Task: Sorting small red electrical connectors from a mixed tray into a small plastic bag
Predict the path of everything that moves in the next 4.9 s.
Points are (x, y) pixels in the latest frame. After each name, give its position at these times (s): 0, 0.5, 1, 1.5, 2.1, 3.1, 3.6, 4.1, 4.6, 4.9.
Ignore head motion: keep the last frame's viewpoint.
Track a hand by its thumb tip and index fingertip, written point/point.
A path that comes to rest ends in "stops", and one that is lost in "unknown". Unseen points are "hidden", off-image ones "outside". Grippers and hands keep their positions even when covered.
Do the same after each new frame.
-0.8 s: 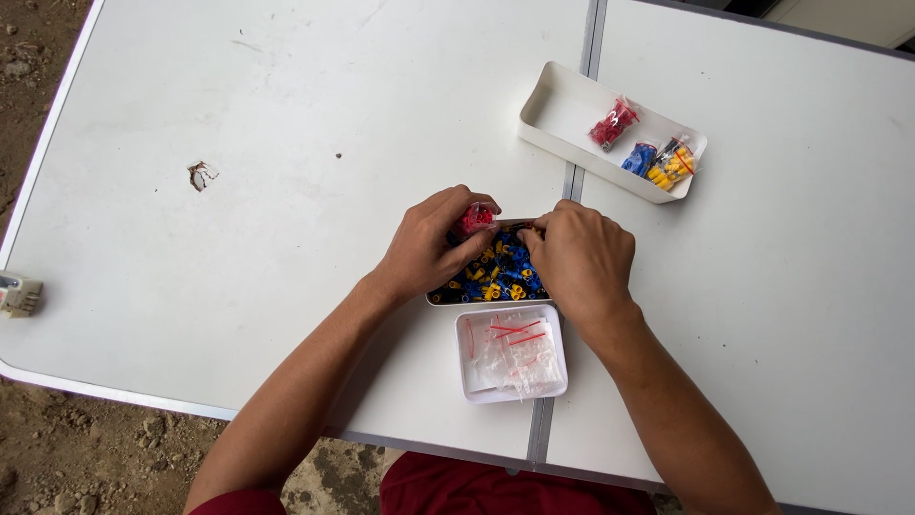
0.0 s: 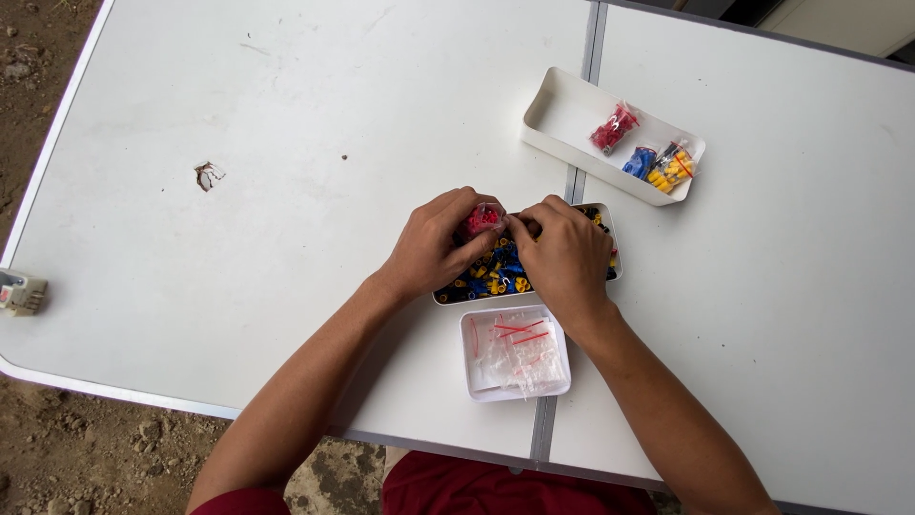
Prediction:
small plastic bag of red connectors: (483, 219) (479, 218) (477, 216) (489, 226) (491, 232) (482, 225) (481, 226) (496, 234) (505, 249) (505, 249)
small red connector: hidden hidden hidden hidden hidden hidden (603, 250) (587, 248) (525, 253) hidden
left hand: (500, 229)/(497, 205) (499, 227)/(497, 205) (498, 224)/(495, 203) (505, 239)/(503, 214) (508, 249)/(506, 224) (502, 236)/(499, 211) (500, 235)/(496, 221) (508, 243)/(505, 227) (520, 266)/(521, 239) (522, 269)/(522, 238)
right hand: (511, 222)/(520, 222) (517, 240)/(525, 226) (532, 227)/(526, 224) (515, 227)/(507, 213) (512, 229)/(513, 216) (589, 207)/(567, 189) (613, 252)/(607, 246) (599, 255)/(590, 242) (535, 253)/(529, 247) (526, 248)/(522, 248)

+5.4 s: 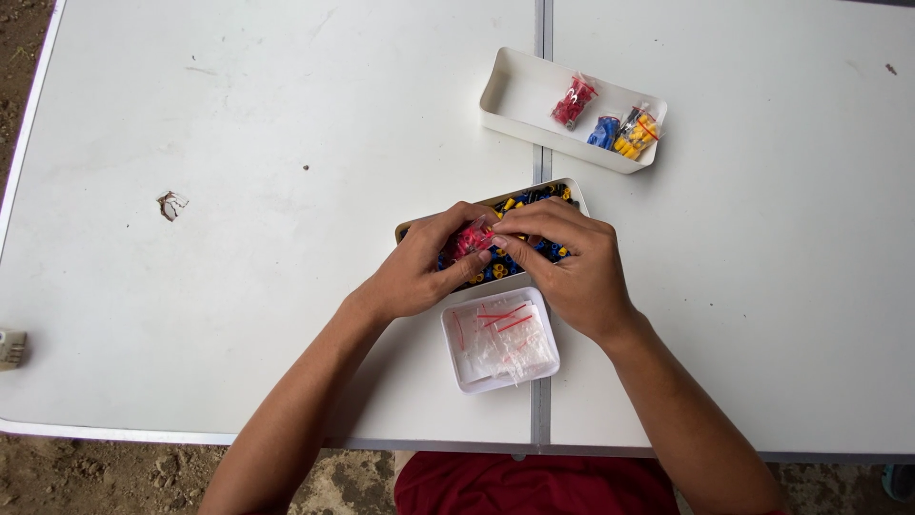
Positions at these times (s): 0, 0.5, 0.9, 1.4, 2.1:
small plastic bag of red connectors: (473, 239) (472, 243) (474, 240) (480, 232) (456, 228)
left hand: (490, 256)/(500, 225) (492, 256)/(505, 222) (474, 252)/(507, 226) (475, 235)/(507, 217) (480, 246)/(482, 221)
right hand: (501, 235)/(492, 226) (501, 242)/(491, 228) (487, 261)/(476, 243) (487, 251)/(483, 242) (563, 212)/(559, 200)

